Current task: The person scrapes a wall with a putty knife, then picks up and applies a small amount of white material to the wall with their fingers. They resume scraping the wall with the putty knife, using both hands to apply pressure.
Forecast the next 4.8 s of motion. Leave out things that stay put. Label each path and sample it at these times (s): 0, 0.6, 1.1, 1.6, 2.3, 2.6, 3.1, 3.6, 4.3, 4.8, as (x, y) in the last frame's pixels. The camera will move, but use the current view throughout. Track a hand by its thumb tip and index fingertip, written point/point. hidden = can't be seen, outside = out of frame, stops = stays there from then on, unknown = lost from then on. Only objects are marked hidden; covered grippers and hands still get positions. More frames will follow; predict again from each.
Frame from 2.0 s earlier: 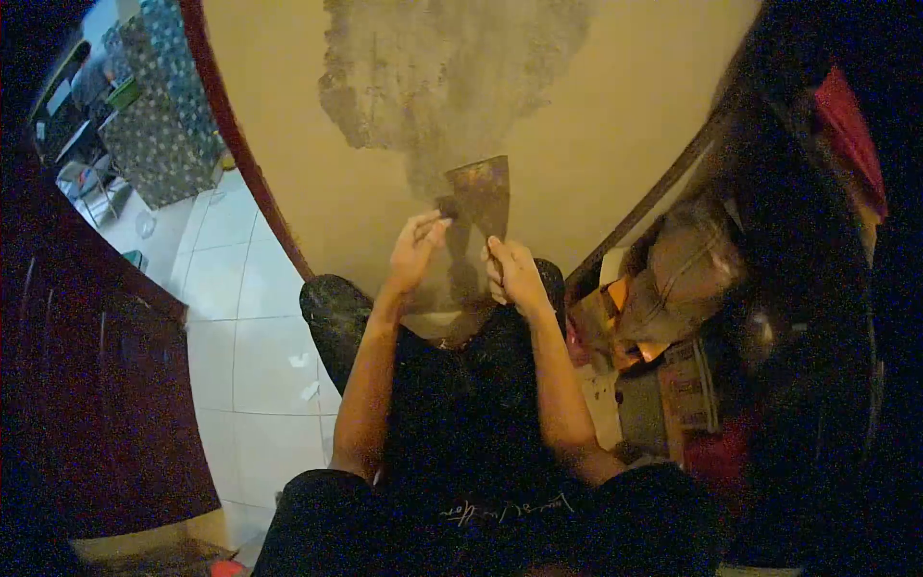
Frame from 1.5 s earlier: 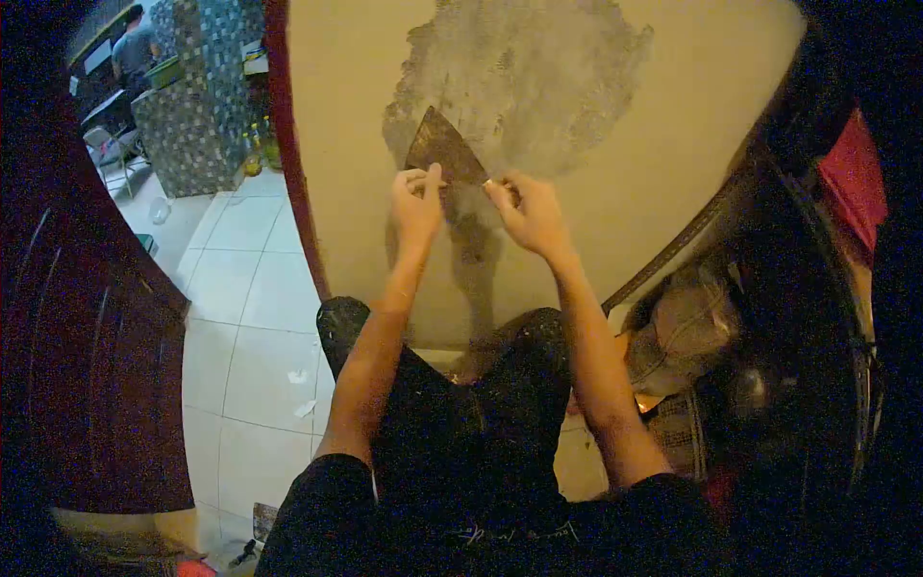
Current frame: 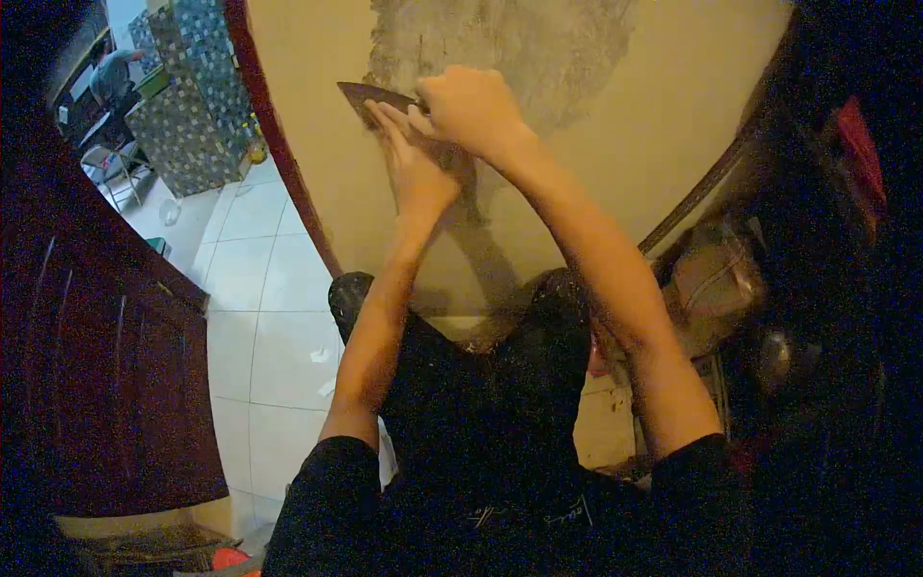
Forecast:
metal putty knife with wooden handle: (384, 101) (402, 104) (407, 118) (408, 120) (403, 119) (397, 108) (400, 114) (414, 119) (377, 91) (407, 126)
left hand: (467, 144)/(398, 99) (443, 166)/(402, 111) (437, 176)/(404, 119) (432, 180)/(396, 121) (426, 159)/(397, 108) (419, 150)/(397, 100) (418, 152)/(395, 98) (422, 156)/(400, 102) (394, 139)/(370, 89) (408, 169)/(396, 114)
right hand: (424, 108)/(445, 99) (436, 124)/(455, 122) (442, 149)/(458, 153) (438, 156)/(452, 158) (427, 159)/(439, 166) (418, 152)/(430, 160) (420, 155)/(432, 163) (425, 155)/(436, 163) (392, 137)/(406, 146) (413, 174)/(423, 177)

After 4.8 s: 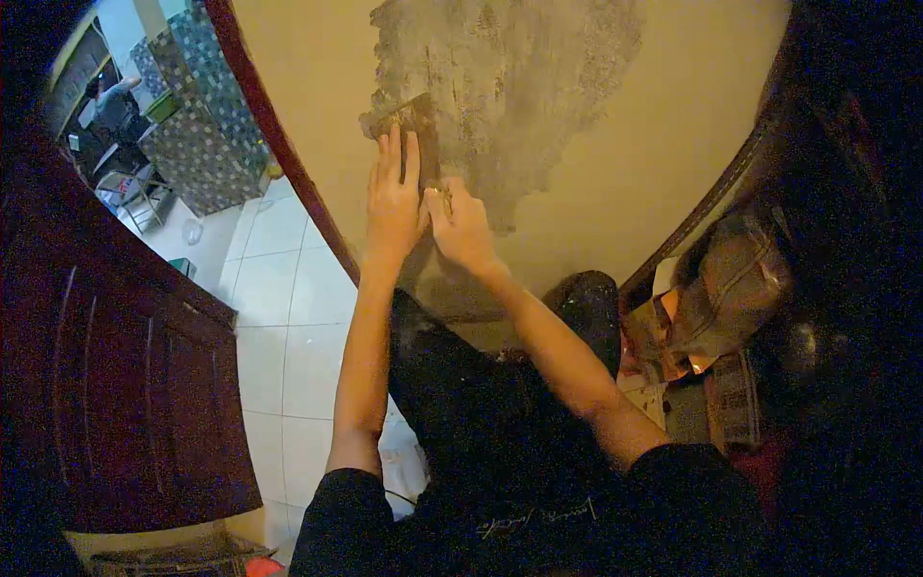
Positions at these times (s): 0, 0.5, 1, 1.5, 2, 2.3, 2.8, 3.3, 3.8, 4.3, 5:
metal putty knife with wooden handle: (421, 141) (405, 128) (421, 161) (419, 143) (407, 137) (406, 128) (414, 137) (391, 128) (429, 152) (412, 139) (409, 139)
left hand: (426, 186)/(408, 131) (419, 168)/(406, 117) (413, 192)/(388, 158) (411, 154)/(417, 165) (399, 142)/(401, 162) (397, 127)/(404, 129) (400, 129)/(412, 131) (377, 127)/(391, 140) (417, 147)/(421, 153) (408, 137)/(435, 147) (428, 166)/(439, 194)
right hand: (431, 191)/(442, 193) (415, 170)/(426, 165) (441, 208)/(451, 209) (448, 195)/(459, 199) (430, 187)/(437, 188) (433, 175)/(441, 175) (436, 188)/(444, 189) (410, 182)/(421, 182) (443, 223)/(458, 197) (422, 207)/(433, 187) (458, 250)/(486, 226)

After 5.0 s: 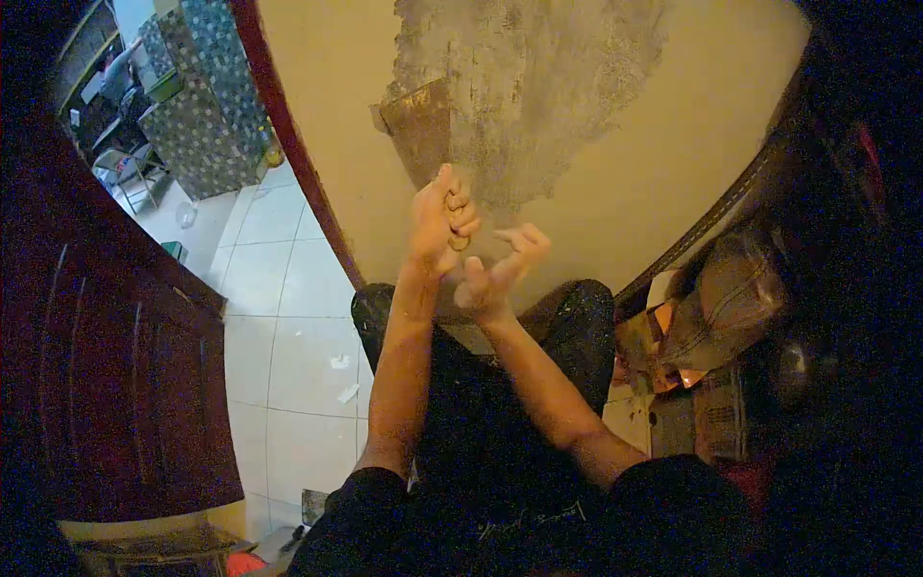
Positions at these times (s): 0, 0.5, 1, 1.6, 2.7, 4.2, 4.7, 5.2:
metal putty knife with wooden handle: (424, 136) (422, 132) (417, 127) (413, 120) (414, 120) (420, 109) (422, 104) (421, 102)
left hand: (441, 165)/(450, 194) (439, 160)/(446, 189) (438, 149)/(446, 178) (435, 142)/(442, 176) (436, 132)/(442, 170) (443, 124)/(446, 165) (445, 122)/(452, 160) (441, 120)/(453, 155)
right hand: (469, 254)/(497, 231) (462, 238)/(487, 213) (454, 216)/(480, 194) (455, 215)/(482, 186) (469, 222)/(494, 189) (477, 214)/(505, 184) (482, 229)/(508, 191) (483, 211)/(504, 178)

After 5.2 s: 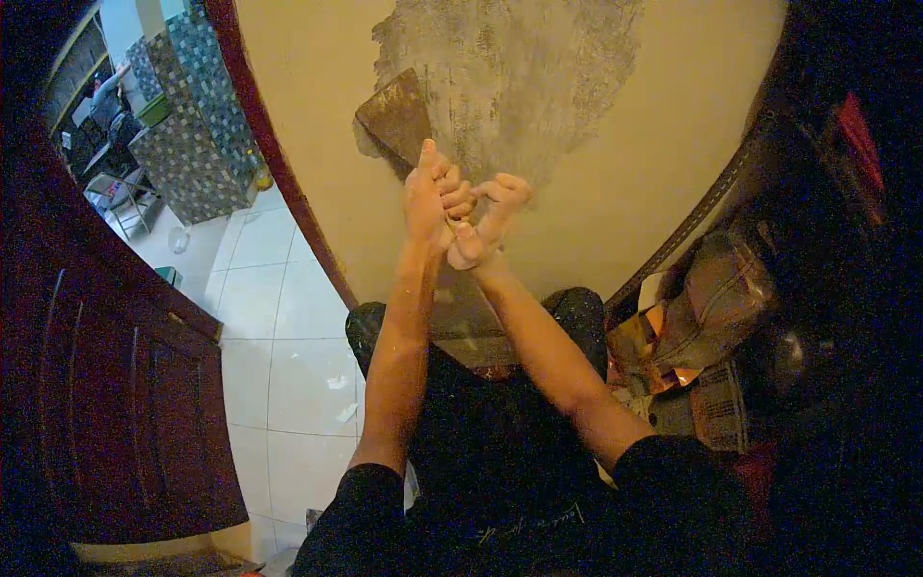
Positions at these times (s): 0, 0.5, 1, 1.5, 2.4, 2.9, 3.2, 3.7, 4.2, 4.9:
metal putty knife with wooden handle: (402, 124) (406, 125) (410, 120) (411, 117) (410, 116) (409, 111) (408, 110) (410, 114) (384, 105) (393, 98)
left hand: (423, 140)/(436, 174) (419, 142)/(442, 157) (424, 137)/(448, 152) (425, 134)/(449, 150) (426, 133)/(448, 150) (422, 129)/(447, 143) (420, 131)/(447, 147) (423, 134)/(447, 148) (400, 118)/(425, 131) (407, 115)/(431, 132)
right hand: (466, 227)/(486, 193) (463, 227)/(486, 195) (487, 224)/(505, 190) (478, 226)/(510, 193) (460, 209)/(484, 177) (479, 203)/(509, 174) (475, 209)/(509, 174) (508, 236)/(527, 197) (463, 220)/(494, 175) (507, 225)/(528, 185)

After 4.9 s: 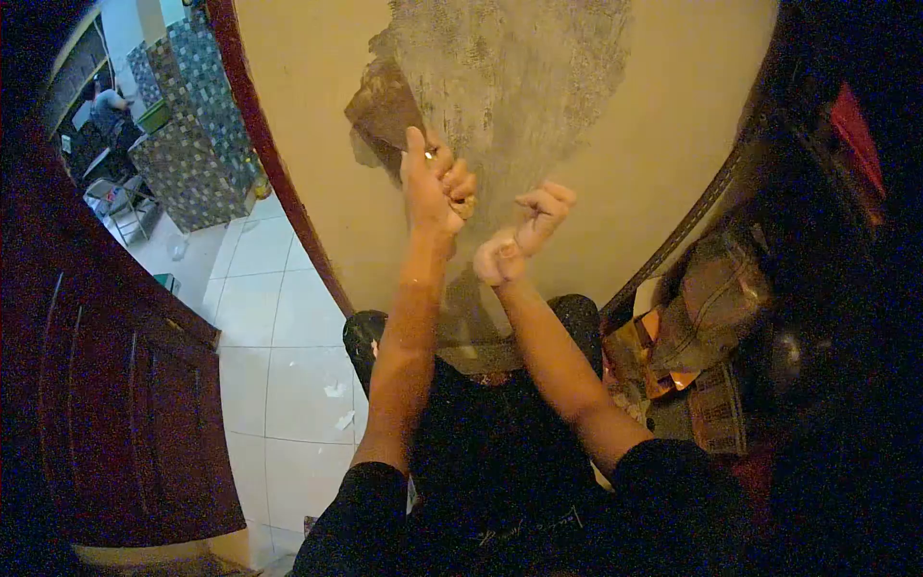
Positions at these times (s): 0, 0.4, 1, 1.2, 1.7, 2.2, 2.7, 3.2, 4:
metal putty knife with wooden handle: (392, 113) (400, 142) (396, 137) (397, 134) (383, 138) (393, 143) (430, 146) (404, 145) (394, 138)
left hand: (405, 129)/(429, 146) (415, 156)/(438, 170) (410, 146)/(435, 159) (410, 148)/(436, 161) (395, 150)/(421, 163) (401, 146)/(435, 146) (467, 195)/(462, 166) (495, 182)/(488, 167) (496, 174)/(481, 174)
right hand: (501, 237)/(522, 197) (480, 236)/(502, 205) (486, 224)/(513, 176) (518, 224)/(538, 180) (503, 248)/(523, 194) (466, 156)/(481, 149) (490, 195)/(506, 185) (501, 196)/(509, 181) (492, 186)/(513, 159)

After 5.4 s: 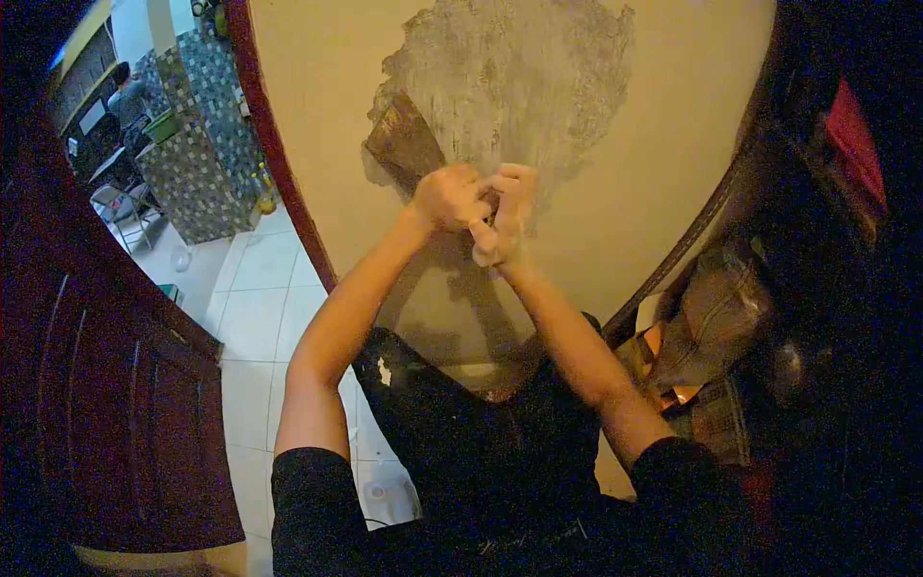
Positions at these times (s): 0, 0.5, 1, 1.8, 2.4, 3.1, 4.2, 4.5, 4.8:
metal putty knife with wooden handle: (412, 151) (407, 145) (406, 146) (409, 134) (429, 134) (419, 123) (414, 116) stops
left hand: (487, 207)/(482, 203) (489, 194)/(484, 190) (493, 191)/(478, 194) (491, 187)/(484, 183) (515, 185)/(498, 184) (511, 169)/(488, 168) (512, 163)/(487, 162) stops
right hand: (474, 219)/(490, 183) (492, 229)/(525, 186) (523, 257)/(542, 212) (487, 212)/(515, 171) (518, 227)/(542, 177) (487, 187)/(529, 144) (479, 198)/(521, 145) (525, 197)/(559, 142) (531, 186)/(564, 129)

